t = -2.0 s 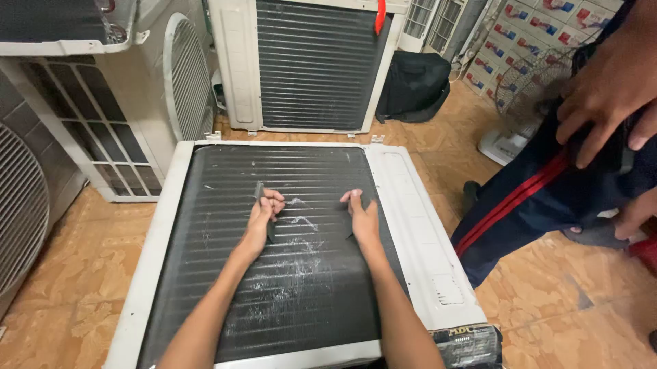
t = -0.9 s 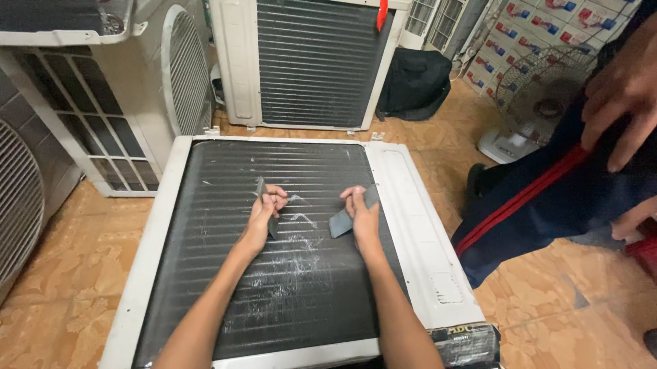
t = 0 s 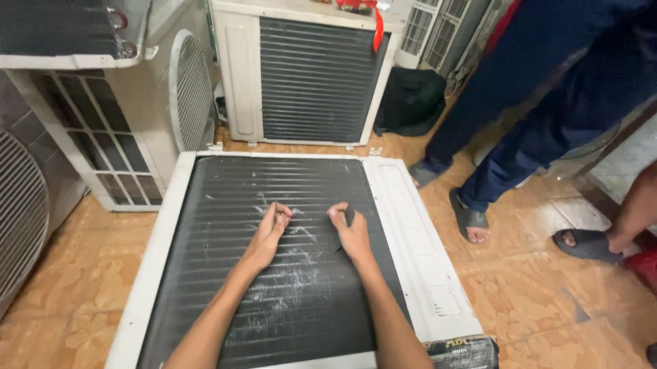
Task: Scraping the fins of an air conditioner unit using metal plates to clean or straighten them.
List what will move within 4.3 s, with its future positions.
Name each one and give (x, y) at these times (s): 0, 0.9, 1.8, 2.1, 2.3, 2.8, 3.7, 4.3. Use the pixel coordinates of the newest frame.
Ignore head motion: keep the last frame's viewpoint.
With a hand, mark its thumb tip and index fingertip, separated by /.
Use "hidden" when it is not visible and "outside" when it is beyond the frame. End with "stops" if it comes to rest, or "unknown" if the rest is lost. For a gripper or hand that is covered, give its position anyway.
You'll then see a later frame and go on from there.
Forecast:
plain gray metal plate: (275, 216) (285, 222) (286, 222) (287, 219) (291, 219) (272, 219) (278, 224) (269, 220)
gray metal plate with white band: (346, 222) (335, 220) (328, 221) (325, 227) (326, 224) (339, 221) (326, 224) (341, 232)
left hand: (281, 213)/(292, 213) (293, 242)/(286, 223) (284, 240)/(285, 226) (283, 239)/(284, 228) (283, 242)/(286, 227) (279, 216)/(285, 226) (285, 223)/(283, 234) (280, 217)/(282, 237)
right hand: (332, 208)/(328, 211) (318, 232)/(321, 228) (320, 224)/(313, 224) (319, 228)/(313, 227) (317, 225)/(312, 226) (329, 212)/(330, 224) (320, 220)/(320, 232) (340, 207)/(338, 228)

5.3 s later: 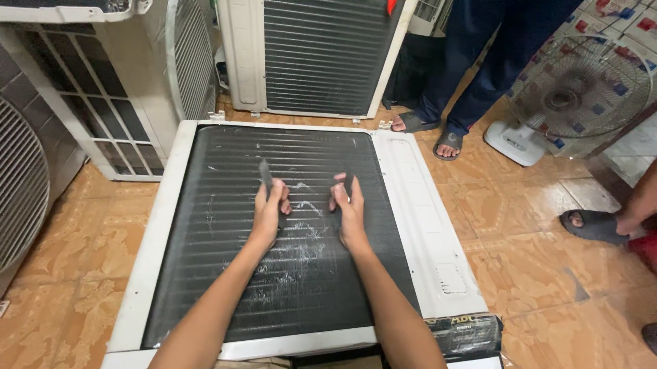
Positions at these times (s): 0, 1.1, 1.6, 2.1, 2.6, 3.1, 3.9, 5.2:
plain gray metal plate: (271, 189) (263, 201) (262, 202) (263, 199) (266, 200) (244, 183) (250, 182) (266, 189)
gray metal plate with white band: (344, 195) (354, 210) (354, 209) (356, 207) (351, 205) (369, 197) (365, 191) (343, 195)
left hand: (279, 180)/(284, 188) (273, 183)/(266, 193) (269, 181)/(264, 195) (269, 178)/(268, 191) (279, 205)/(281, 197) (253, 189)/(243, 198) (261, 187)/(256, 183) (282, 194)/(279, 186)
right hand: (337, 183)/(336, 178) (354, 185)/(362, 199) (360, 188)/(363, 200) (364, 186)/(366, 199) (343, 192)/(345, 193) (358, 193)/(363, 190) (351, 189)/(349, 185) (330, 197)/(328, 193)

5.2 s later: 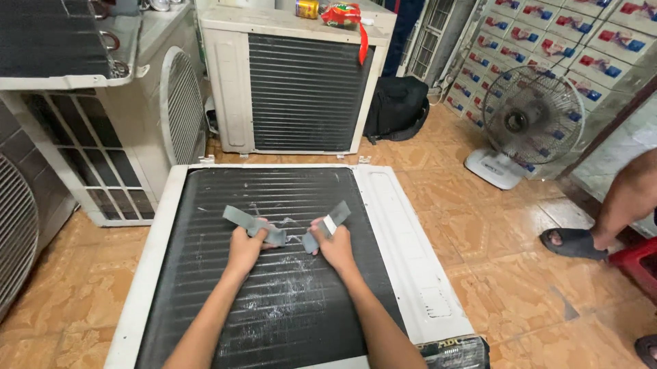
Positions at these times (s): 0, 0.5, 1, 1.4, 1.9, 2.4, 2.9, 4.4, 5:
plain gray metal plate: (254, 225) (258, 226) (260, 227) (258, 227) (260, 227) (260, 227) (261, 227) (274, 229) (271, 228)
gray metal plate with white band: (326, 227) (332, 224) (326, 226) (328, 224) (322, 225) (323, 225) (313, 226) (326, 225) (320, 224)
left hand: (269, 229)/(266, 221) (269, 231)/(268, 223) (273, 229)/(267, 228) (274, 230)/(272, 230) (272, 230)/(270, 224) (274, 232)/(273, 225) (270, 231)/(270, 225) (286, 232)/(280, 221) (283, 228)/(276, 221)
right hand: (314, 229)/(312, 226) (317, 223)/(315, 220) (315, 226)/(314, 224) (316, 224)/(316, 222) (315, 220)/(312, 219) (315, 220)/(313, 218) (303, 225)/(302, 216) (317, 223)/(315, 220) (306, 220)/(312, 218)

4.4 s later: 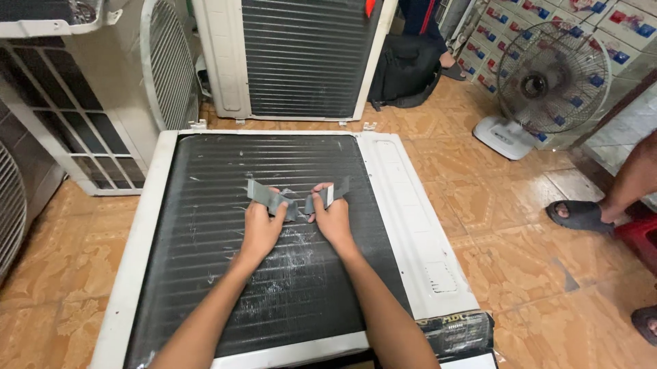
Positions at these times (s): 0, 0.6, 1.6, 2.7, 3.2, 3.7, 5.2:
plain gray metal plate: (271, 200) (268, 199) (267, 198) (226, 189) (216, 184) (215, 181) (211, 182)
gray metal plate with white band: (327, 196) (321, 195) (305, 195) (354, 186) (360, 183) (356, 183) (344, 185)
left hand: (284, 203)/(278, 191) (281, 200)/(274, 192) (279, 199)/(273, 190) (237, 191)/(238, 179) (224, 184)/(229, 176) (225, 184)/(232, 184) (220, 183)/(222, 177)
right hand: (317, 194)/(316, 191) (306, 191)/(312, 188) (289, 199)/(301, 180) (339, 182)/(338, 188) (350, 177)/(344, 181) (346, 177)/(339, 184) (333, 186)/(326, 189)

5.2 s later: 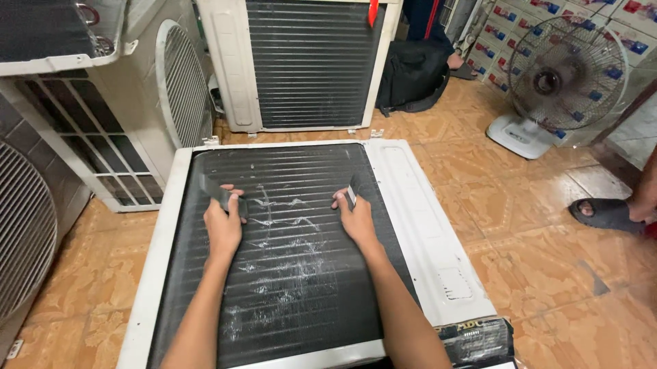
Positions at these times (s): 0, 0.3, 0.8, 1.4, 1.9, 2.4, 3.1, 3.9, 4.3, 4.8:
plain gray metal plate: (223, 196) (226, 195) (228, 195) (227, 196) (225, 195) (227, 196) (223, 195) (232, 193) (221, 196) (243, 190)
left hand: (231, 197)/(233, 191) (239, 196)/(238, 192) (240, 199)/(242, 192) (237, 198)/(240, 190) (237, 196)/(239, 188) (239, 196)/(242, 185) (236, 194)/(240, 185) (245, 198)/(250, 190) (231, 195)/(236, 188) (244, 198)/(244, 190)

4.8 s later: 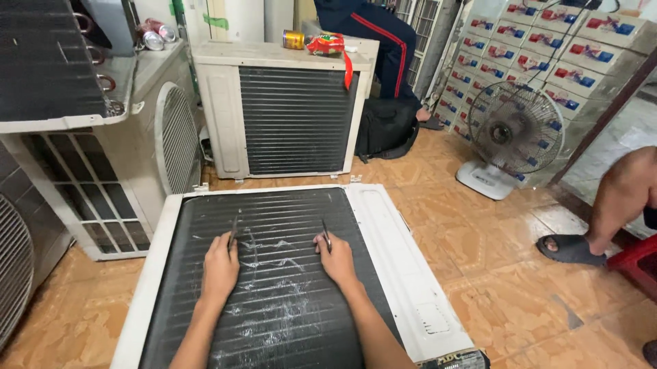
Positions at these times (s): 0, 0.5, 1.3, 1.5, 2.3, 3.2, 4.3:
plain gray metal plate: (233, 234) (225, 241) (227, 244) (239, 239) (261, 249) (247, 245) (267, 258)
gray metal plate with white band: (326, 236) (324, 245) (325, 248) (320, 246) (317, 245) (327, 245) (327, 240)
left hand: (234, 241)/(234, 233) (231, 242)/(226, 235) (229, 246)/(233, 246) (240, 249)/(239, 251) (258, 262)/(258, 246) (260, 247)/(261, 259) (271, 270)/(272, 257)
right hand: (320, 237)/(316, 244) (317, 242)/(316, 253) (314, 238)/(313, 241) (306, 246)/(310, 246) (307, 244)/(312, 255) (321, 232)/(318, 255) (321, 239)/(322, 249)

